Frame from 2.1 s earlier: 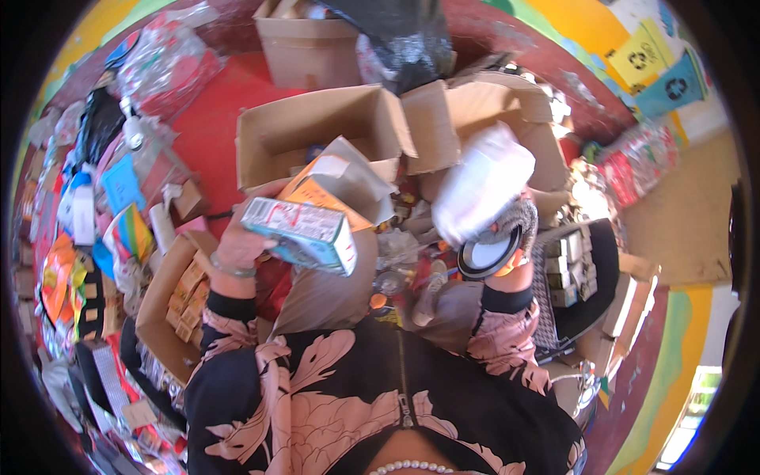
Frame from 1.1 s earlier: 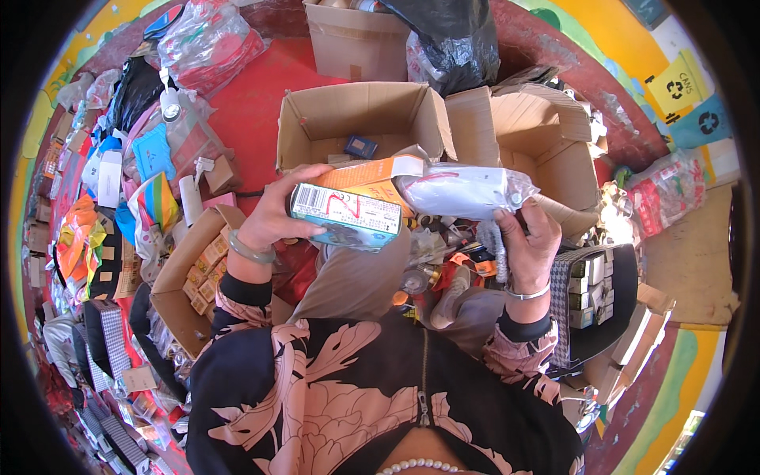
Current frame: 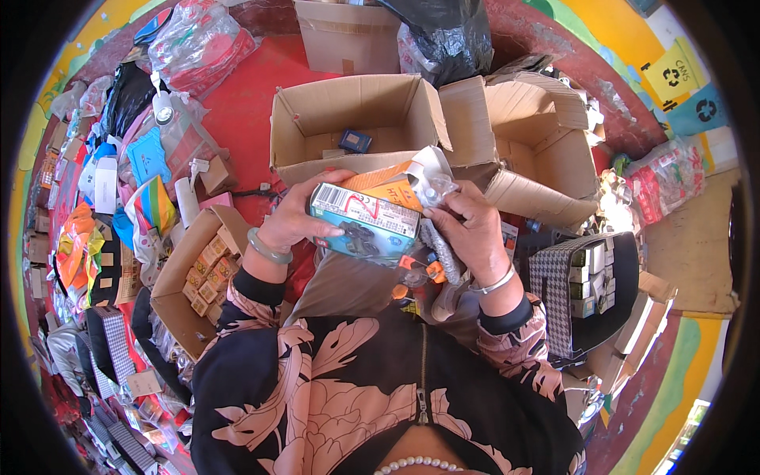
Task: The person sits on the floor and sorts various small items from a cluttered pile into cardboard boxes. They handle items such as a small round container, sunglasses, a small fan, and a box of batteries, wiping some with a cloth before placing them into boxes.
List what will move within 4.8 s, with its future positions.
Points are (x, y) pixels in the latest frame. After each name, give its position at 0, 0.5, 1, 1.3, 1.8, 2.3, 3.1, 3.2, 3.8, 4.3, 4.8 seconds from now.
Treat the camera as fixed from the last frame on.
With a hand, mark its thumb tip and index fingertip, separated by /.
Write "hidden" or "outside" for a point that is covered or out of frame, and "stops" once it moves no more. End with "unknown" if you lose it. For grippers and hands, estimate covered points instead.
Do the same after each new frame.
teal product box: (363, 222) (365, 224) (394, 222) (366, 201) (147, 166) (167, 217) stops
orange product box: (394, 184) (395, 187) (403, 178) (354, 149) hidden hidden (141, 180) stops
gray cleaning cloth: (441, 249) (451, 236) (450, 251) (444, 240) (436, 217) (431, 203) (415, 206) (415, 206) (427, 213) (432, 208) hidden
small white plastic packet: (334, 154) (334, 154) (334, 154) (334, 154) (334, 154) (334, 154) (336, 183) (336, 181) (344, 115) (173, 270) (185, 377)
open rectangular cardboard box: (356, 125) (356, 125) (356, 125) (356, 125) (356, 125) (356, 125) (352, 150) (352, 150) (367, 145) (372, 137) (370, 139)
left hand: (335, 235)/(349, 176) (336, 236)/(351, 177) (357, 236)/(360, 175) (304, 217)/(308, 167) (130, 182)/(138, 167) (216, 98)/(224, 95) (335, 176)/(325, 163) (335, 176)/(327, 161) (336, 121)/(330, 97) (163, 284)/(161, 279) (185, 390)/(188, 387)
right hand: (434, 214)/(439, 196) (440, 196)/(441, 190) (443, 202)/(431, 189) (439, 194)/(427, 165) (464, 199)/(449, 195) (423, 181)/(421, 158) (411, 190)/(406, 176) (410, 192)/(405, 178) (417, 193)/(410, 173) (422, 187)/(415, 166) (429, 196)/(422, 174)

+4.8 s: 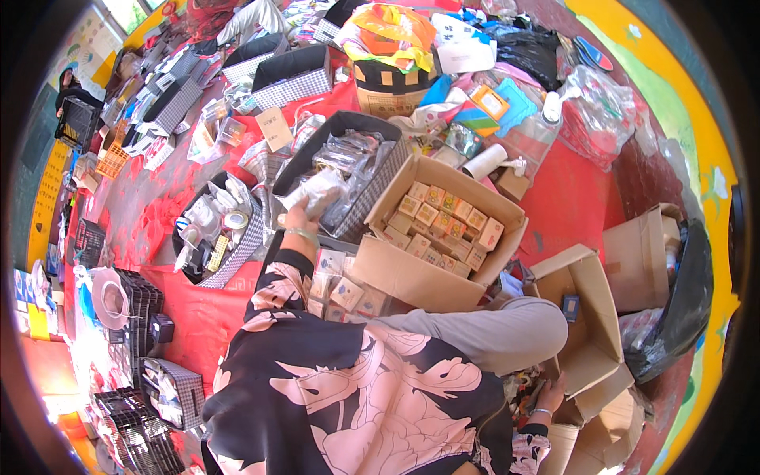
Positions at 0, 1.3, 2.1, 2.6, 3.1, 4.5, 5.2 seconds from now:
gray cleaning cloth: hidden hidden hidden hidden hidden (559, 404) (549, 445)
small white plastic packet: (316, 191) (285, 214) (354, 139) hidden hidden hidden hidden
small blue box: (570, 308) (570, 308) (570, 308) (570, 308) (570, 308) (579, 350) (566, 390)
open rectangular cardboard box: (575, 318) (575, 323) (574, 314) (573, 317) (575, 307) (606, 329) (608, 334)
left hand: (305, 196)/(305, 196) (277, 218)/(279, 218) (342, 139)/(343, 138) (366, 118)/(375, 121) (565, 179)/(567, 185) (580, 352)/(595, 342) (564, 388)/(580, 379)
right hand: (548, 383)/(564, 372) (550, 381)/(560, 370) (548, 378)/(553, 375) (546, 379)/(550, 375) (546, 377)/(558, 366) (575, 384)/(593, 379) (579, 422)/(578, 416)

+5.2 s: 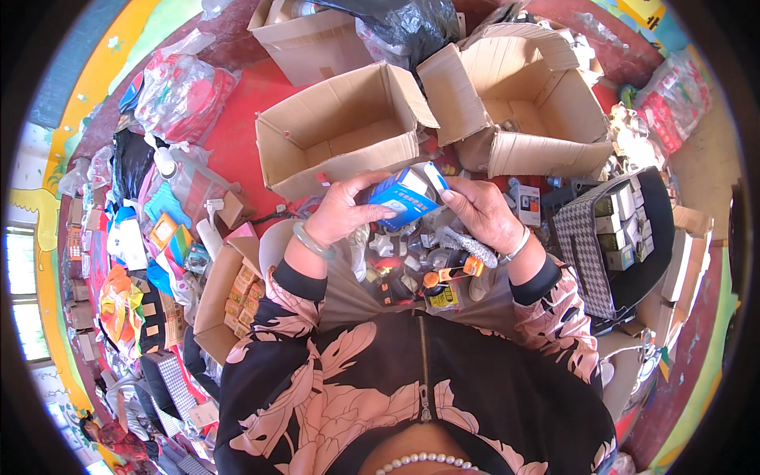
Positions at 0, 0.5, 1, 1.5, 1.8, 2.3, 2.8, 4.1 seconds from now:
gray cleaning cloth: (471, 247) (445, 251) (448, 249) (446, 245) (444, 244) (449, 227) (446, 233) (442, 322)
small blue box: (406, 197) (404, 198) (399, 193) (405, 197) (409, 198) (409, 199) (411, 190) (389, 320)
left hand: (391, 215)/(390, 179) (395, 185)/(405, 180) (360, 173)/(391, 173) (379, 159)/(411, 178) (386, 162)/(415, 177) (398, 167)/(420, 182) (427, 198)/(421, 179) (383, 290)/(394, 289)
right hand: (443, 195)/(439, 187) (424, 200)/(427, 184) (434, 193)/(426, 186) (424, 203)/(424, 181) (428, 192)/(421, 171) (429, 185)/(422, 174) (429, 192)/(422, 175) (409, 302)/(395, 274)

